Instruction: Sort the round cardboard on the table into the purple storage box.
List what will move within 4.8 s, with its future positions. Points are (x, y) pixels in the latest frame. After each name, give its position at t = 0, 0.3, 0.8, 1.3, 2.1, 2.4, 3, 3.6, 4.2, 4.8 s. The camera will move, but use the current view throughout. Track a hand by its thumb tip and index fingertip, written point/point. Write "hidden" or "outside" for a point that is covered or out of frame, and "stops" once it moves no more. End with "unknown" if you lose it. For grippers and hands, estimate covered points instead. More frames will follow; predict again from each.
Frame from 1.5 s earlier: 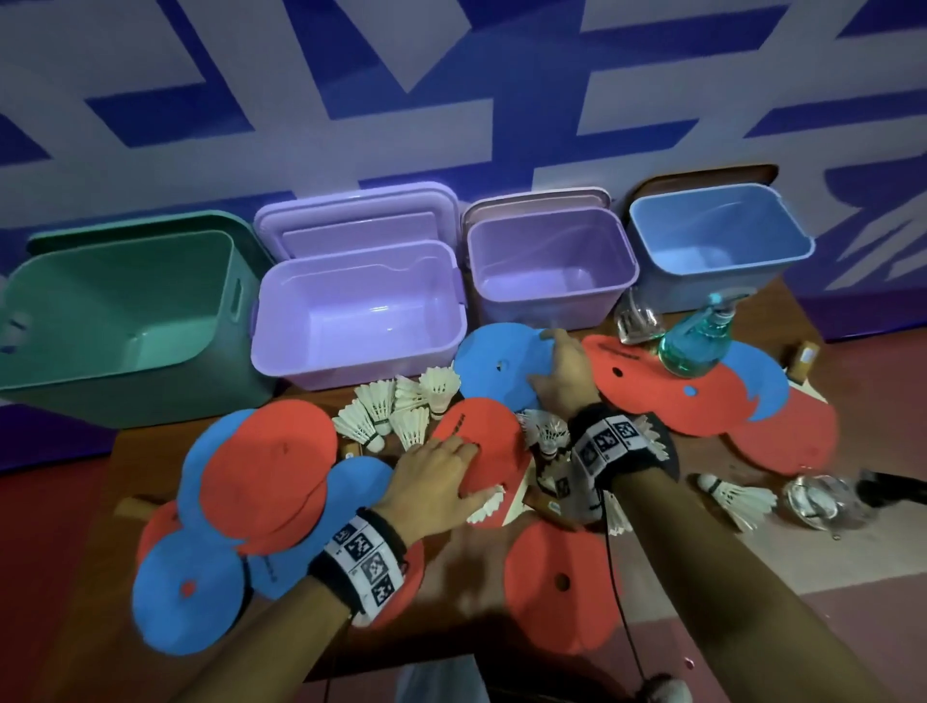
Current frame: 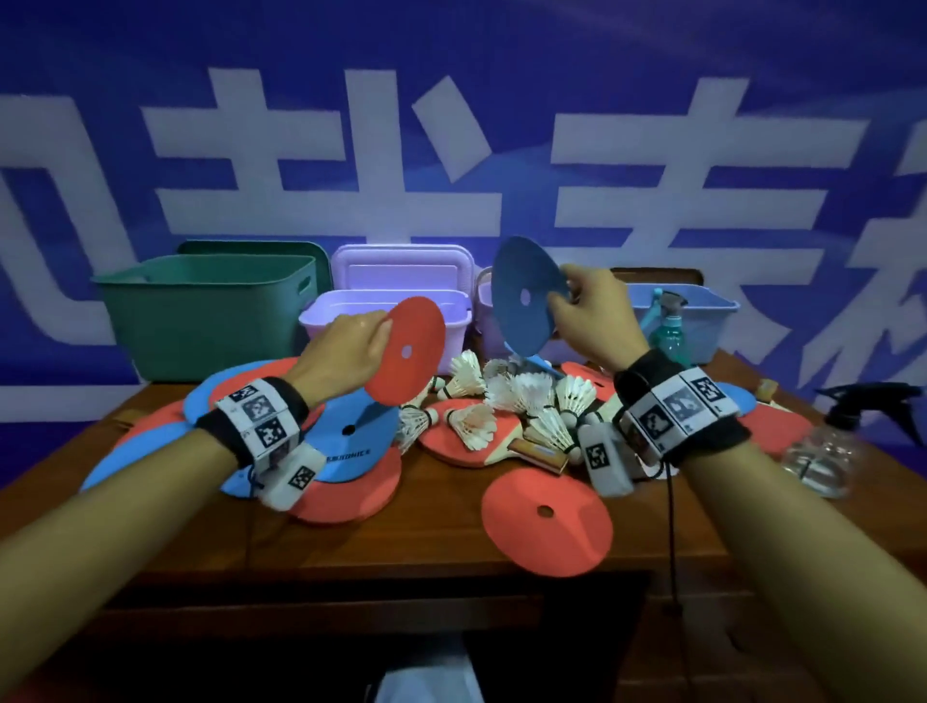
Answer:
red cardboard disc: (406, 351) (427, 324) (447, 302) (467, 204) (522, 271) (531, 252) (518, 294) hidden hidden hidden
blue cardboard disc: (526, 296) (535, 302) (556, 308) (567, 269) (593, 256) (592, 258) (554, 275) hidden hidden hidden
blue cardboard disc: (539, 364) (539, 364) (539, 364) (539, 364) (539, 364) (539, 364) (539, 364) (539, 364) (539, 364) (497, 339)
left hand: (389, 321)/(382, 344) (406, 292)/(400, 318) (409, 305)/(419, 298) (457, 187)/(459, 191) (514, 246)/(508, 246) (525, 245)/(509, 260) (533, 312)/(530, 310) (510, 298)/(492, 315) (522, 289)/(516, 284) (441, 346)/(426, 351)
right hand: (557, 296)/(550, 305) (563, 302)/(558, 309) (576, 306)/(568, 305) (597, 272)/(581, 260) (622, 259)/(608, 248) (613, 263)/(602, 254) (580, 276)/(576, 269) (564, 304)/(570, 306) (560, 292)/(557, 295) (524, 351)/(531, 343)

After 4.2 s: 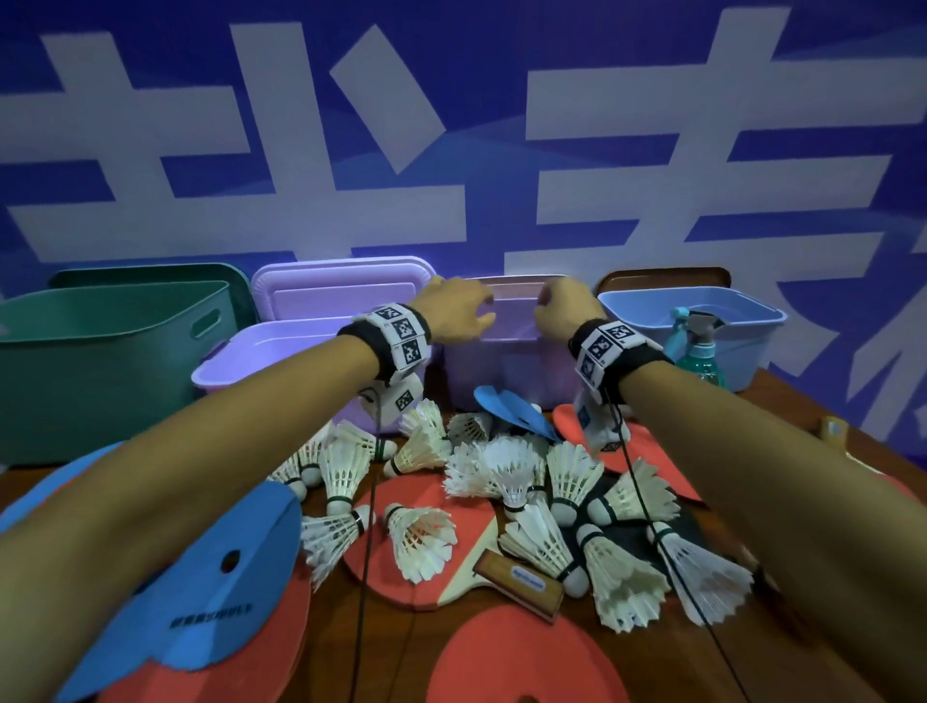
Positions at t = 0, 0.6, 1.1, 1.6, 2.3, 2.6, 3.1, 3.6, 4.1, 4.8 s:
blue cardboard disc: (514, 412) (452, 389) (389, 366) (392, 331) (558, 270) (546, 280) (566, 303) (528, 317) (535, 330) (535, 330)
blue cardboard disc: (227, 568) (227, 568) (216, 582) (271, 463) (496, 256) (513, 255) (514, 321) hidden hidden hidden
left hand: (494, 313)/(488, 304) (369, 417)/(349, 423) (247, 540)/(278, 492) (284, 407)/(282, 395) (477, 252)/(488, 241) (480, 273)/(488, 292) (499, 328)/(484, 344) (513, 331)/(483, 364) (539, 311)/(518, 297) (434, 362)/(422, 362)
right hand: (546, 311)/(542, 314) (497, 407)/(507, 390) (383, 316)/(391, 320) (400, 282)/(417, 300) (581, 240)/(573, 236) (574, 266)/(557, 267) (592, 304)/(573, 301) (567, 324)/(558, 312) (554, 276)/(562, 299) (448, 368)/(473, 341)

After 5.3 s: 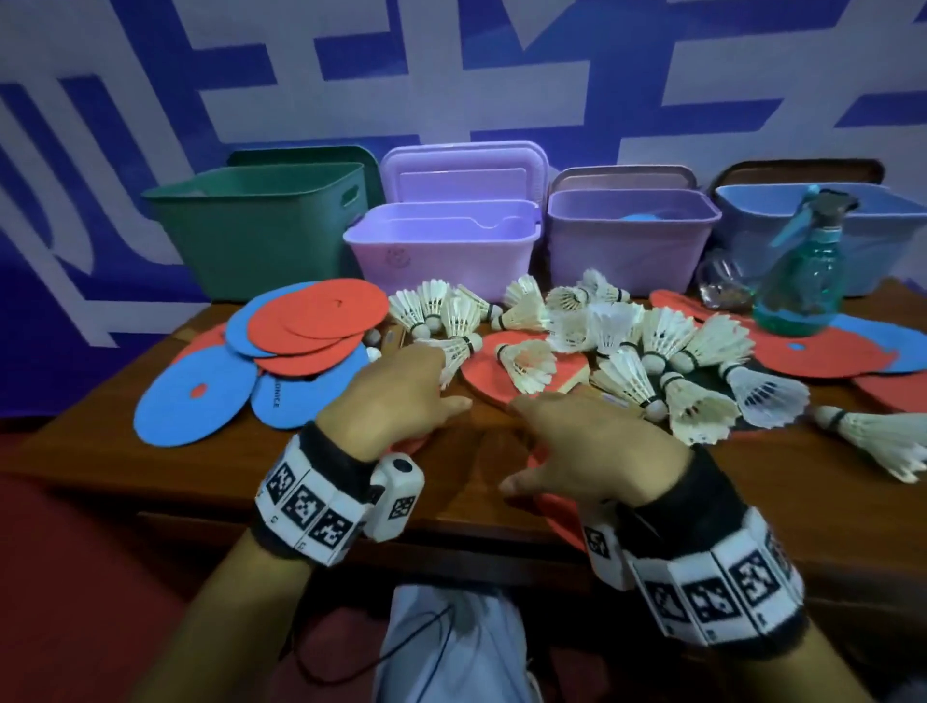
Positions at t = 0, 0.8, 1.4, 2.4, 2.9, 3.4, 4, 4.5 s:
red cardboard disc: (558, 510) (510, 388) (457, 287) (673, 200) (714, 176) (629, 230) (673, 191) hidden
red cardboard disc: (333, 307) (327, 305) (348, 307) (590, 152) (659, 163) (567, 206) (607, 195) (594, 216)
left hand: (468, 400)/(443, 385) (392, 343)/(362, 343) (355, 329)/(330, 320) (572, 125)/(594, 105) (647, 136)/(641, 165) (603, 207)/(611, 216) (622, 231)/(603, 233) (608, 242)/(604, 228)
right hand: (503, 491)/(514, 433) (554, 367)/(511, 322) (483, 289)/(488, 232) (697, 227)/(794, 130) (720, 180)/(777, 120) (675, 200)/(727, 146) (699, 189)/(726, 139) (650, 207)/(666, 214)

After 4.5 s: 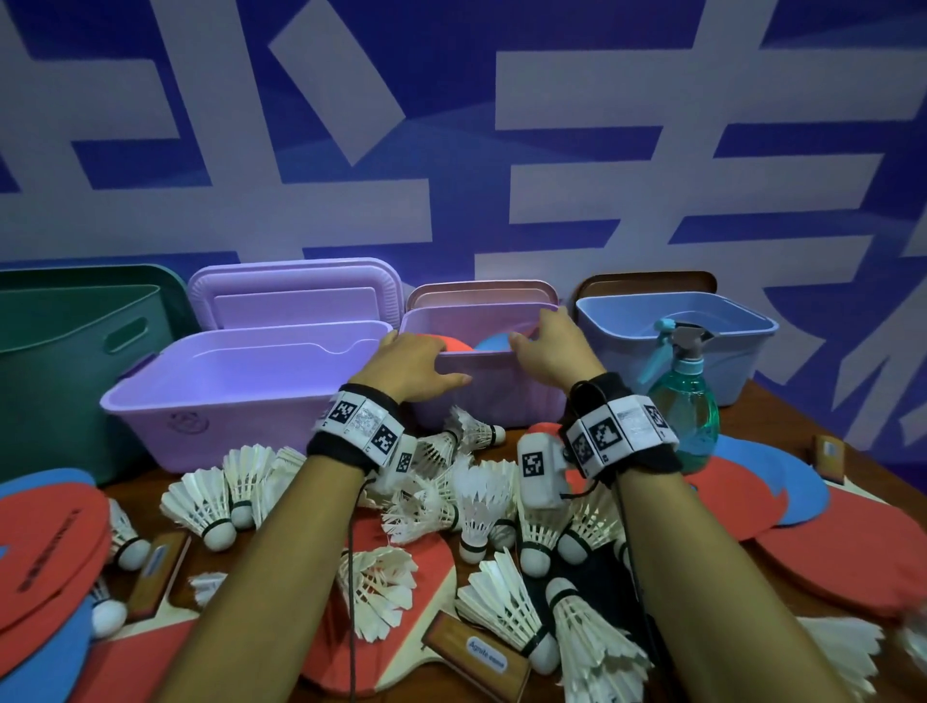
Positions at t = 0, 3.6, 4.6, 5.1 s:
red cardboard disc: hidden (584, 414) (476, 274) (449, 301)
red cardboard disc: (736, 497) hidden (552, 305) (530, 282)
left hand: (470, 374)/(466, 355) (574, 371)/(562, 369) (440, 292)/(448, 288) (444, 323)/(447, 330)
right hand: (509, 335)/(529, 340) (679, 490)/(663, 454) (616, 280)/(608, 299) (552, 291)/(546, 284)

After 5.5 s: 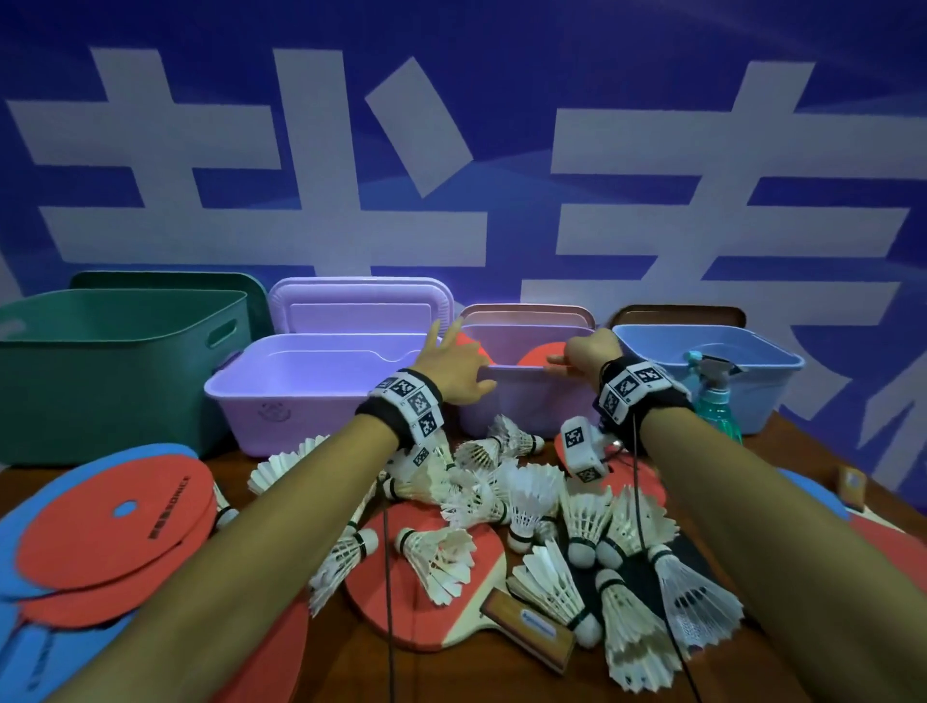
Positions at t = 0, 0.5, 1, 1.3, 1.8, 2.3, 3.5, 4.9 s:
red cardboard disc: (469, 348) (474, 349) (478, 350) (532, 333) (503, 364) hidden hidden hidden
red cardboard disc: (623, 475) (623, 475) (623, 475) (623, 475) (616, 468) hidden (324, 424) (574, 308)
red cardboard disc: (119, 517) (119, 517) (119, 517) (119, 517) (119, 517) (119, 517) (160, 436) (499, 347)
left hand: (491, 384)/(477, 379) (509, 398)/(471, 388) (457, 350)/(465, 343) (497, 316)/(519, 317) (491, 347)/(493, 346) (427, 383)/(438, 384) (149, 457)/(129, 474) (488, 350)/(498, 342)
right hand: (567, 350)/(569, 345) (587, 340)/(588, 331) (579, 378)/(586, 390) (575, 437)/(564, 440) (564, 454)/(552, 453) (560, 456)/(576, 459) (372, 395)/(349, 385) (565, 318)/(577, 301)

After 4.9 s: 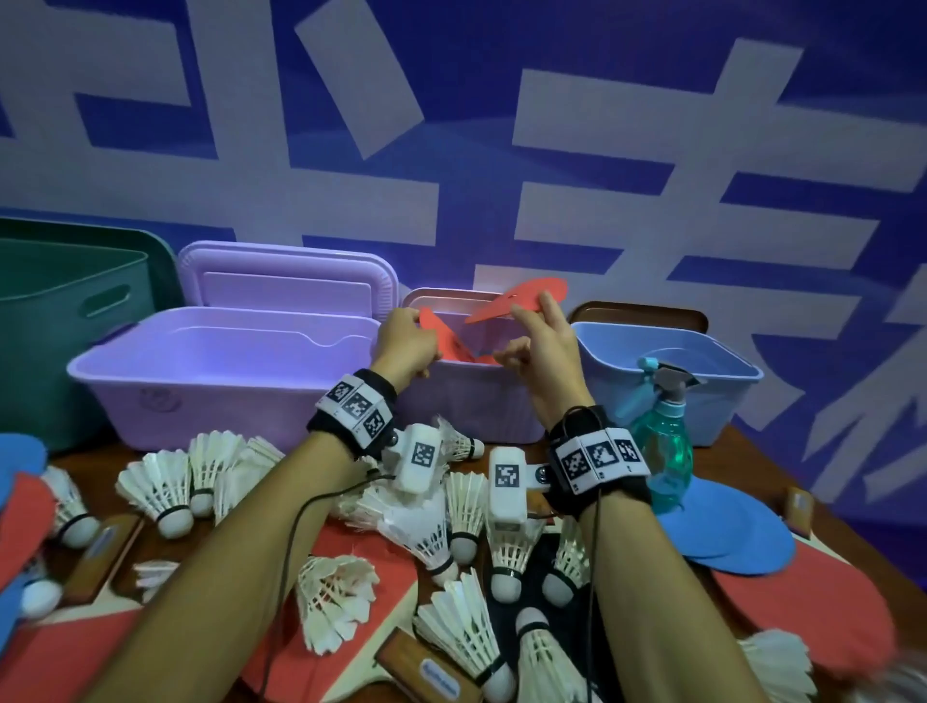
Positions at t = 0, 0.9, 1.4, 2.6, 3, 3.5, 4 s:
red cardboard disc: (517, 300) (498, 330) hidden hidden hidden hidden hidden
blue cardboard disc: (17, 457) (17, 457) (17, 457) (17, 457) (17, 457) outside outside
red cardboard disc: (22, 525) (22, 525) (22, 525) (22, 525) (22, 525) outside (24, 468)
left hand: (428, 341)/(440, 332) (428, 340)/(430, 295) (439, 332)/(427, 333) (399, 253)/(360, 285) outside outside outside
right hand: (512, 310)/(528, 291) (515, 343)/(514, 372) (504, 360)/(518, 377) (446, 273)/(464, 284) (2, 559)/(70, 513) outside/(15, 534) outside

